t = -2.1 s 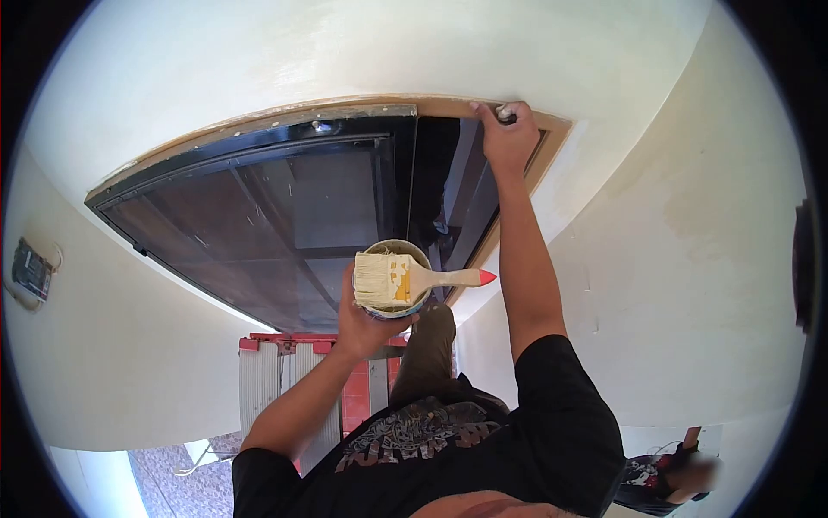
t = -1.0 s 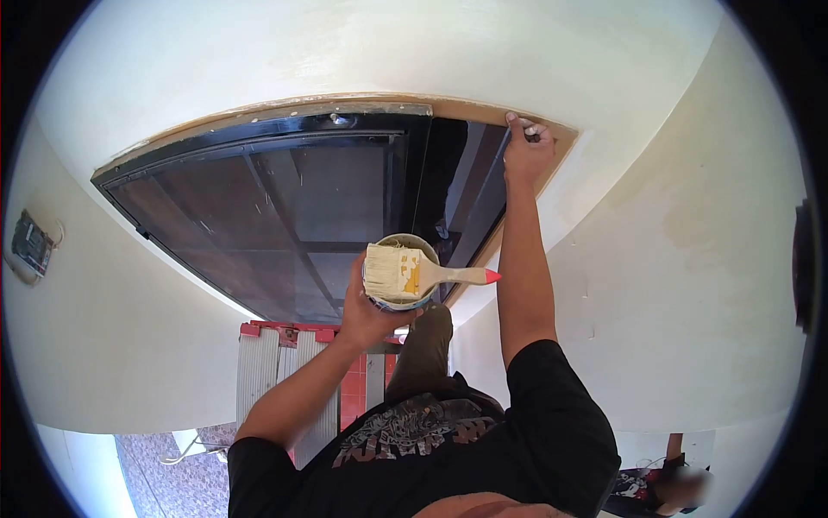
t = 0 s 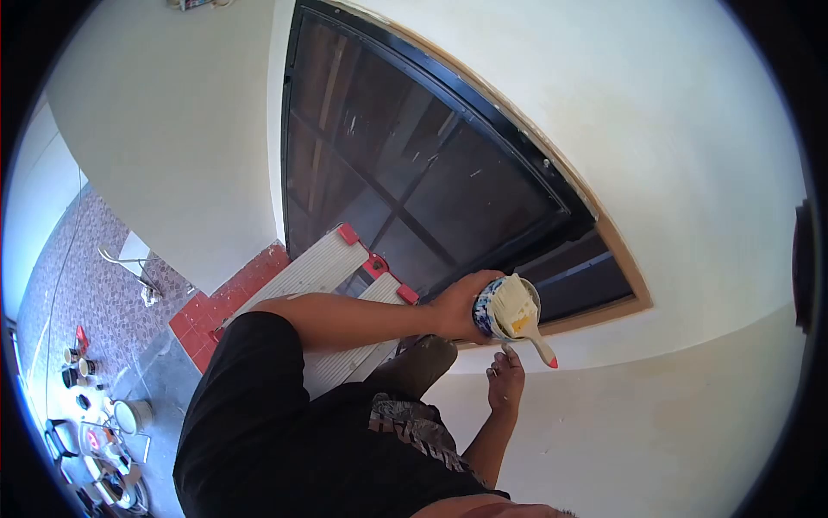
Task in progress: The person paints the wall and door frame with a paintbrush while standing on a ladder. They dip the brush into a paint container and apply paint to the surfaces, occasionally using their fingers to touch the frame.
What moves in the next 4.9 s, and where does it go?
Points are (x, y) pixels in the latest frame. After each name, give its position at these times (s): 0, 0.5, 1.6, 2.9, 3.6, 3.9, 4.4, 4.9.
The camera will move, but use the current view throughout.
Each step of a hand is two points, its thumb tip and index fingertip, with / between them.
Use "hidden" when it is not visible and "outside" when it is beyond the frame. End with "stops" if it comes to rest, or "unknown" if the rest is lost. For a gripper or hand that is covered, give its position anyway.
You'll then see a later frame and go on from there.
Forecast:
blue and white paint container: (502, 308) (502, 317) (502, 327) (504, 311) stops
paintbrush with red-tipped handle: (525, 324) (526, 333) (524, 359) (589, 306) (422, 3) (396, 12) (417, 28) (427, 32)
left hand: (490, 340)/(503, 276) (487, 346)/(508, 286) (479, 356)/(507, 296) (484, 340)/(500, 280) stops
right hand: (497, 357)/(503, 346) (515, 375)/(529, 338) (537, 387)/(540, 377) (610, 329)/(601, 315) (425, 8)/outside (395, 16)/(400, 8) (417, 32)/(419, 26) (428, 39)/(430, 32)

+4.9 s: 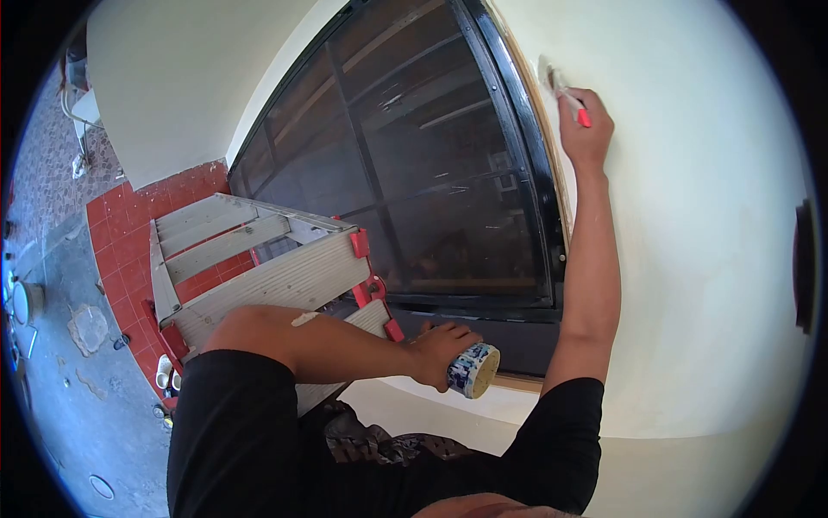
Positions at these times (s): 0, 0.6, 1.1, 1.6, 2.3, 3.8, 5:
paintbrush with red-tipped handle: (561, 89) (554, 89) (556, 104) (557, 103) (564, 133) (573, 163) (582, 215)
right hand: (559, 96)/(564, 92) (554, 94)/(559, 90) (559, 109)/(563, 105) (557, 107)/(563, 104) (565, 140)/(570, 136) (573, 170)/(578, 167) (581, 227)/(586, 222)

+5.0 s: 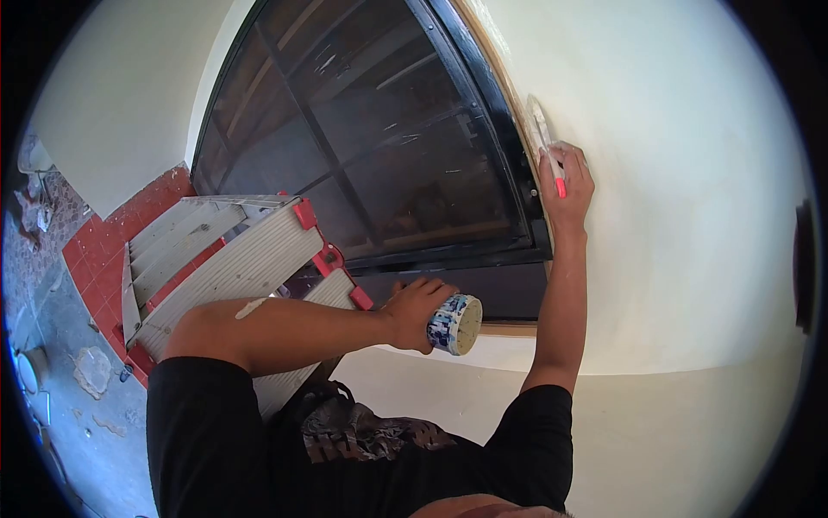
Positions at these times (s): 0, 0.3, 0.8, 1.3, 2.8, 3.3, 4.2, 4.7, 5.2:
paintbrush with red-tipped handle: (546, 144) (570, 163) (577, 167) (564, 142) (582, 243) (566, 170) (562, 176) (573, 192) (565, 192)
right hand: (547, 156)/(552, 151) (568, 174)/(575, 171) (574, 169)/(580, 175) (568, 148)/(572, 156) (581, 243)/(584, 250) (562, 179)/(573, 177) (562, 189)/(569, 185) (565, 200)/(575, 200) (559, 201)/(570, 200)

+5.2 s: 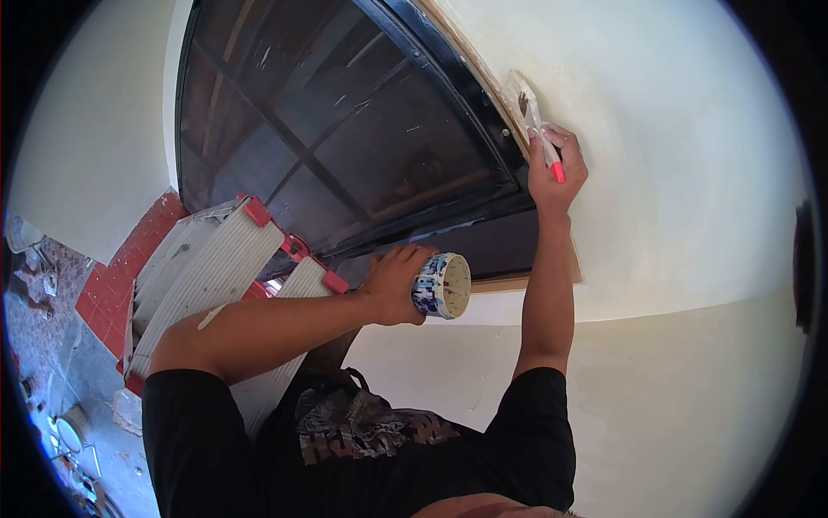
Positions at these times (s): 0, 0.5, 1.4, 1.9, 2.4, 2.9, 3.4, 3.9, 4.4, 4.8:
paintbrush with red-tipped handle: (536, 123) (519, 113) (539, 148) (540, 137) (546, 134) (545, 146) (542, 138) (544, 141) (532, 104) (582, 231)
right hand: (532, 135)/(542, 131) (518, 124)/(524, 121) (537, 159)/(546, 158) (540, 148)/(551, 149) (541, 145)/(552, 146) (539, 156)/(548, 154) (538, 149)/(548, 148) (543, 153)/(553, 153) (528, 113)/(543, 121) (579, 237)/(582, 246)

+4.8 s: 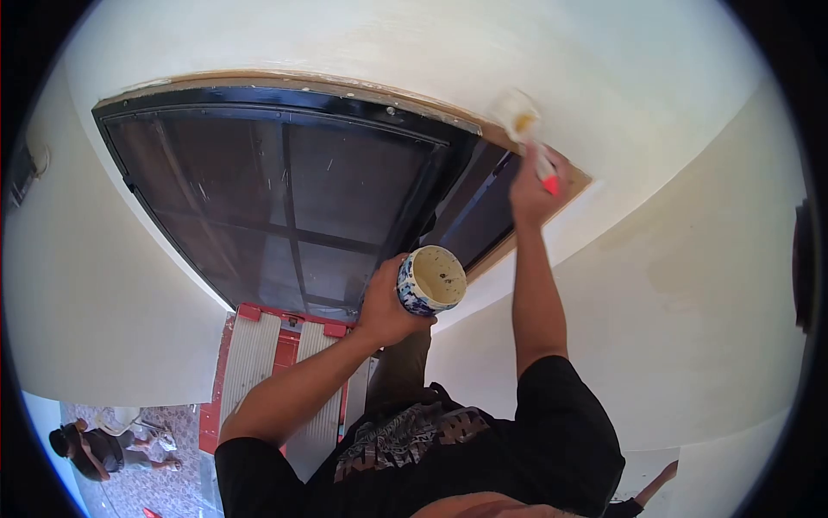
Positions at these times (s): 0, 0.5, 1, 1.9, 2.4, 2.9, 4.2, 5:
paintbrush with red-tipped handle: (530, 139) (449, 97) (631, 202) (567, 163) (512, 125) (627, 208) (566, 170) (536, 335)
left hand: (432, 319)/(411, 256) (432, 322)/(412, 260) (437, 322)/(416, 260) (439, 323)/(421, 260) (439, 323)/(421, 261) (441, 323)/(424, 267) (431, 321)/(414, 268) (438, 321)/(425, 273)
right hand: (532, 146)/(542, 152) (452, 99)/(466, 93) (627, 203)/(631, 201) (566, 169)/(574, 165) (504, 131)/(513, 129) (623, 208)/(627, 207) (561, 176)/(568, 176) (541, 343)/(541, 347)

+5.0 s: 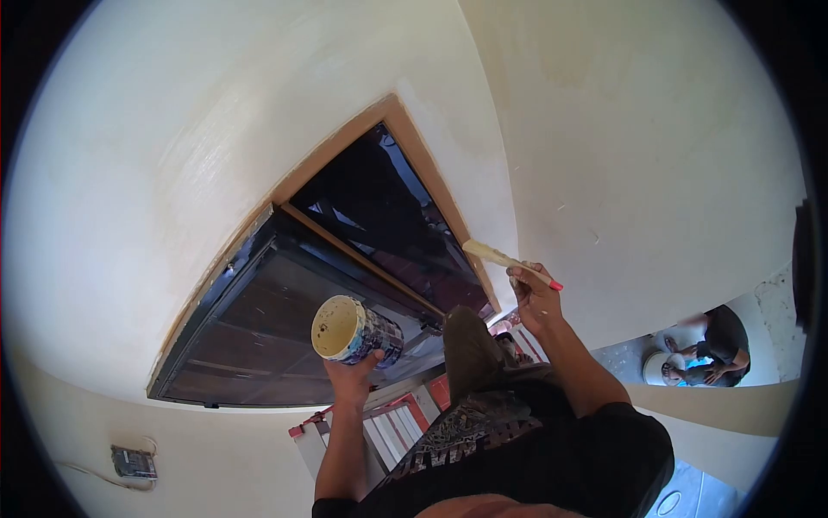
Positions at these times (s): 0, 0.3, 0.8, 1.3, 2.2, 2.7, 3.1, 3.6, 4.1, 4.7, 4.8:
blue and white paint container: (354, 333) (365, 300) (377, 293) stops
paintbrush with red-tipped handle: (508, 263) (504, 256) (518, 261) (502, 217) outside hidden outside outside (486, 62) (488, 31) (487, 60)
left hand: (382, 351)/(347, 324) (394, 327)/(356, 292) (405, 326)/(372, 285) (397, 330)/(358, 281) (396, 332)/(361, 274) stops
right hand: (521, 264)/(527, 268) (522, 253)/(523, 259) (535, 253)/(535, 263) (513, 207)/(523, 213) outside unknown

